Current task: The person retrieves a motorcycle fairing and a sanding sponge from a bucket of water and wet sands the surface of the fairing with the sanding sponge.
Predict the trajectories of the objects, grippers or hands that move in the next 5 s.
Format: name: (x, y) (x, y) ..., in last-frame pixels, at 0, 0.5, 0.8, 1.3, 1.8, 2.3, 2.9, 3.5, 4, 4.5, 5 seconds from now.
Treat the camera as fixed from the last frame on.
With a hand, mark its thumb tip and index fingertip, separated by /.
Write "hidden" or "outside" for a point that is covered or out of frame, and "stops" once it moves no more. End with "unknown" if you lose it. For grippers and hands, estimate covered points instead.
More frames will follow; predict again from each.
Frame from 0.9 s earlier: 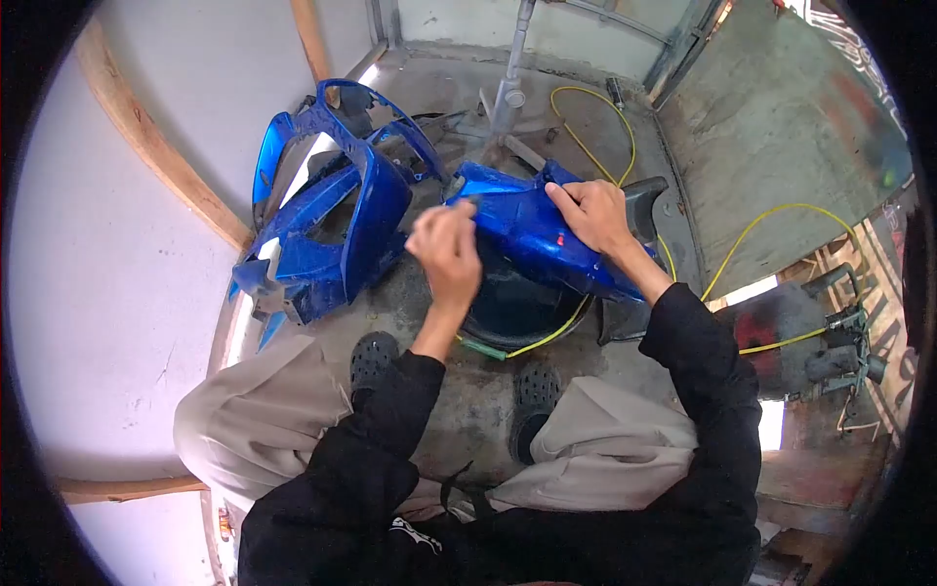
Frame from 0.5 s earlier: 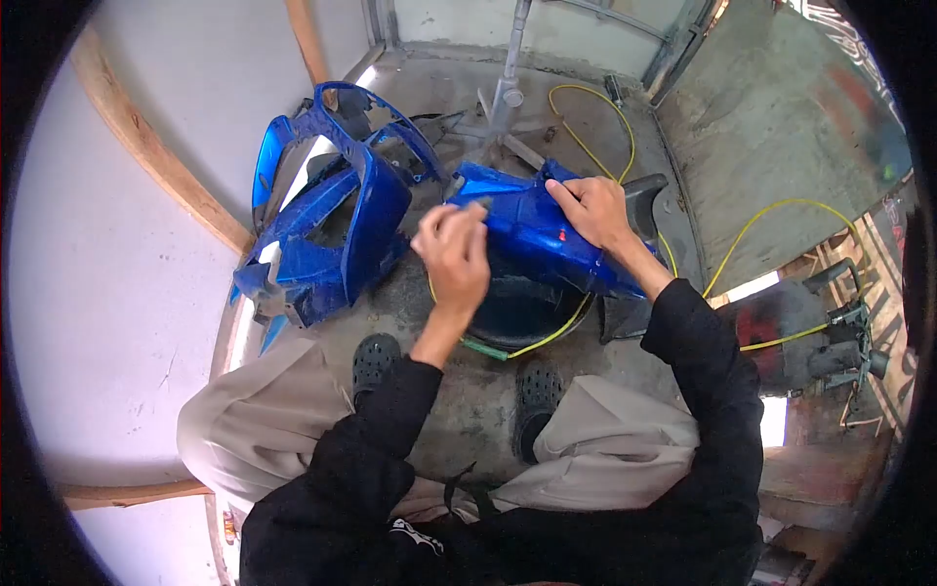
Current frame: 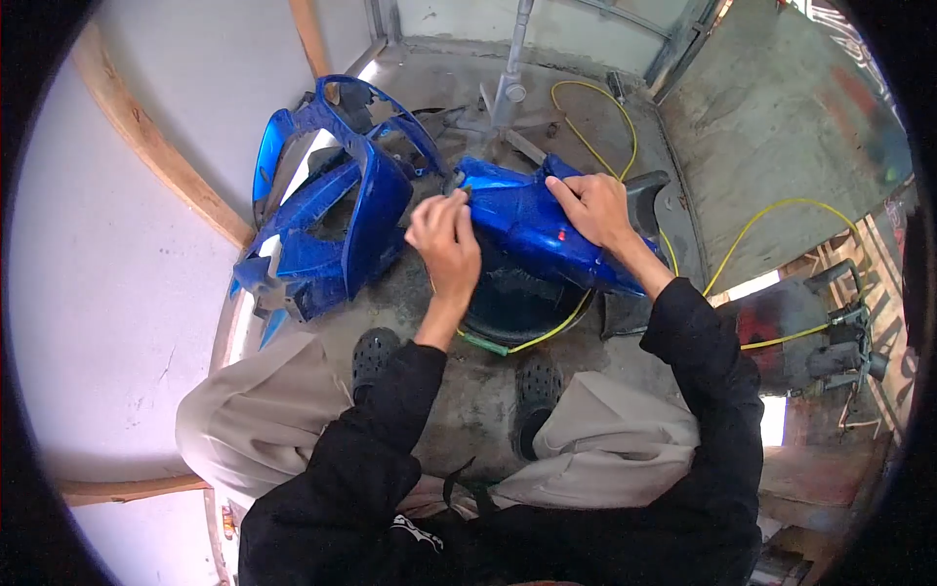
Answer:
grey sanding sponge: (461, 198) (467, 198) (466, 198) (495, 213) (492, 208) (468, 198) (478, 199) (496, 205) (433, 198) (444, 208) (466, 205)
left hand: (465, 213)/(466, 197) (472, 216)/(469, 197) (469, 219)/(467, 201) (484, 231)/(490, 217) (487, 226)/(492, 214) (467, 214)/(470, 202) (483, 216)/(484, 208) (489, 220)/(495, 211) (417, 189)/(429, 189) (441, 200)/(436, 186) (464, 224)/(468, 201)

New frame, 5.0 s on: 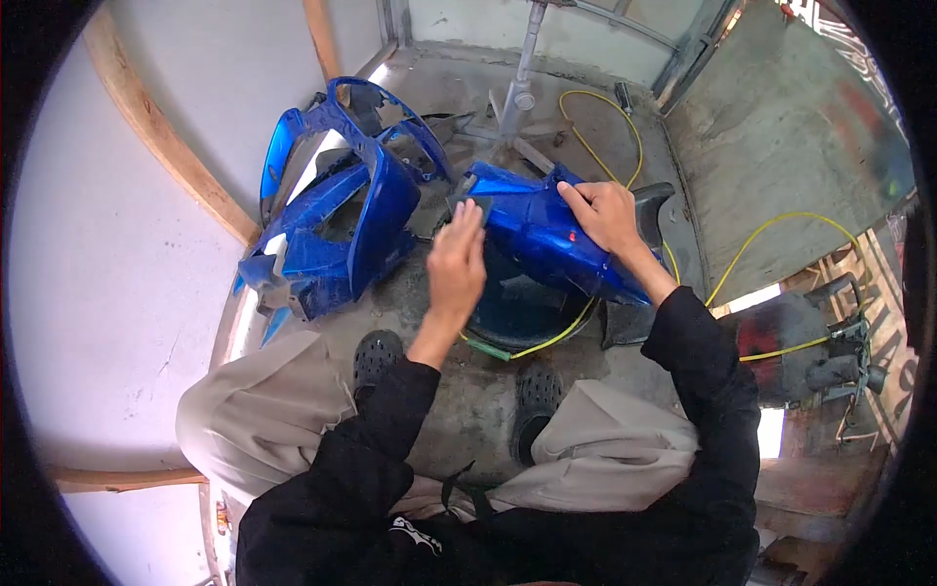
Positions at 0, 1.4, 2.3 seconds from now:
left hand: (474, 229)/(478, 207) (460, 204)/(463, 194) (479, 281)/(477, 275)
right hand: (560, 188)/(576, 207) (563, 186)/(578, 204) (576, 173)/(583, 188)

